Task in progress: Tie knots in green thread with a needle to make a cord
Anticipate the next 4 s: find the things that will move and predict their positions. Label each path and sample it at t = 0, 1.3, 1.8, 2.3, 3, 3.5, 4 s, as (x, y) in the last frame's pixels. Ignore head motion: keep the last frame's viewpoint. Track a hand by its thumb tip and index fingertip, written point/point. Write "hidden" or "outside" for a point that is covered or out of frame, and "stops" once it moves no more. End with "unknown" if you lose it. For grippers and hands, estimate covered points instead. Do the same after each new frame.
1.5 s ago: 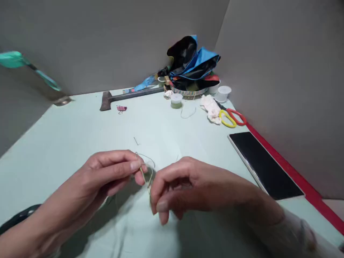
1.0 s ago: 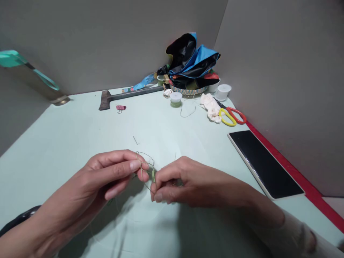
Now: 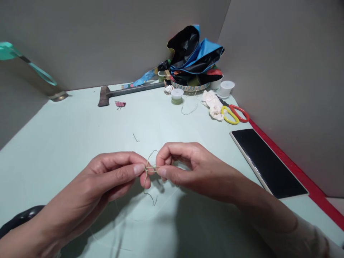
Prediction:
green knotted thread cord: (149, 169) (148, 173) (148, 174) (153, 171) (148, 169) (147, 173) (149, 178)
left hand: (155, 167)/(153, 182) (156, 170)/(143, 186) (159, 179)/(141, 188) (157, 174)/(153, 183) (151, 162)/(142, 180) (155, 170)/(139, 187) (151, 174)/(141, 191)
right hand: (154, 176)/(161, 176) (154, 170)/(156, 182) (157, 172)/(153, 189) (157, 174)/(157, 190) (148, 171)/(160, 171) (161, 150)/(156, 151) (154, 157)/(158, 166)

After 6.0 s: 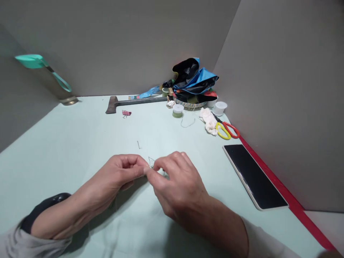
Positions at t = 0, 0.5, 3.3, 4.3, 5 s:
green knotted thread cord: (150, 166) (151, 177) (152, 198) (146, 170) (140, 172)
left hand: (155, 171)/(144, 180) (150, 176)/(143, 187) (124, 201)/(152, 194) (152, 171)/(133, 184) (150, 169)/(145, 182)
right hand: (159, 172)/(145, 176) (151, 167)/(154, 179) (140, 206)/(149, 183) (151, 197)/(153, 219) (153, 174)/(140, 178)

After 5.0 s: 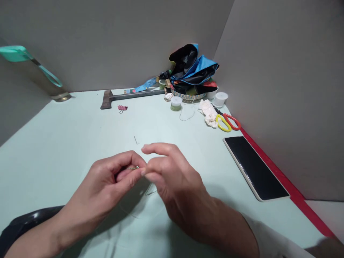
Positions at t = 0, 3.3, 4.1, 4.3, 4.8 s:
green knotted thread cord: (136, 168) (150, 177) (144, 174) stops
left hand: (147, 165)/(143, 178) (154, 163)/(153, 167) (150, 156)/(150, 161) (137, 178)/(132, 180) unknown
right hand: (150, 170)/(136, 175) (140, 179)/(157, 170) (157, 154)/(163, 144) (159, 151)/(167, 143) (140, 183)/(159, 179)

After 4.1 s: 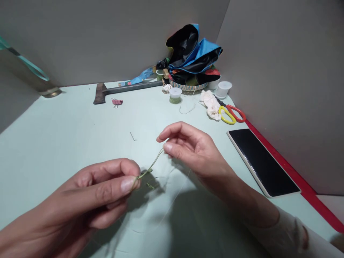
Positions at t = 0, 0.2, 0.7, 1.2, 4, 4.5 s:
green knotted thread cord: (141, 176) (142, 175) (140, 179) (142, 185) (139, 183) (145, 191)
left hand: (147, 154)/(148, 159) (133, 180)/(128, 181) unknown
right hand: (156, 152)/(161, 141) (158, 148)/(166, 139) (135, 188)/(158, 182) (137, 178)/(161, 176) (151, 169)/(150, 189) (135, 184)/(148, 187)

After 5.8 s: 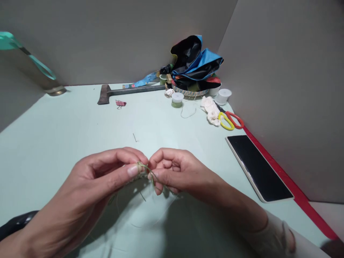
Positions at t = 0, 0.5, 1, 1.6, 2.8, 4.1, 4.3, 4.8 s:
green knotted thread cord: (142, 168) (138, 160) (138, 158) (146, 166) (133, 158) (141, 168) (140, 168) (140, 164)
left hand: (151, 157)/(144, 175) (146, 154)/(137, 169) (147, 153)/(141, 159) (145, 161)/(142, 164) (123, 161)/(131, 170) (128, 167)/(141, 176) (131, 171)/(142, 176) (132, 171)/(137, 174)
right hand: (131, 192)/(149, 174) (160, 155)/(156, 159) (130, 193)/(134, 184) (136, 192)/(128, 191) (117, 189)/(145, 199) (146, 167)/(143, 179) (144, 164)/(141, 175) (146, 163)/(140, 176)

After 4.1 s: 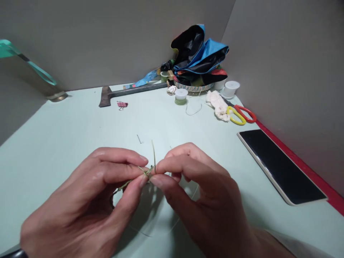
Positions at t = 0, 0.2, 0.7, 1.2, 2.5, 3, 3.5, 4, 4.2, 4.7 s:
green knotted thread cord: (147, 173) (147, 172) (146, 168) (146, 171) (139, 165) (141, 166) (149, 173) (156, 180) (157, 180) (159, 182)
left hand: (133, 172)/(148, 182) (137, 176)/(150, 182) (137, 176)/(144, 181) (137, 179)/(145, 186) (131, 167)/(137, 172) (155, 162)/(150, 167) (146, 169)/(157, 182) (158, 180)/(155, 200) (160, 183)/(153, 199) (162, 186)/(155, 200)
right hand: (153, 171)/(151, 186) (151, 168)/(148, 182) (153, 167)/(147, 182) (154, 177)/(152, 192) (141, 200)/(149, 206) (139, 191)/(149, 200) (154, 172)/(163, 184) (147, 170)/(155, 165) (148, 172)/(154, 171) (153, 171)/(153, 173)

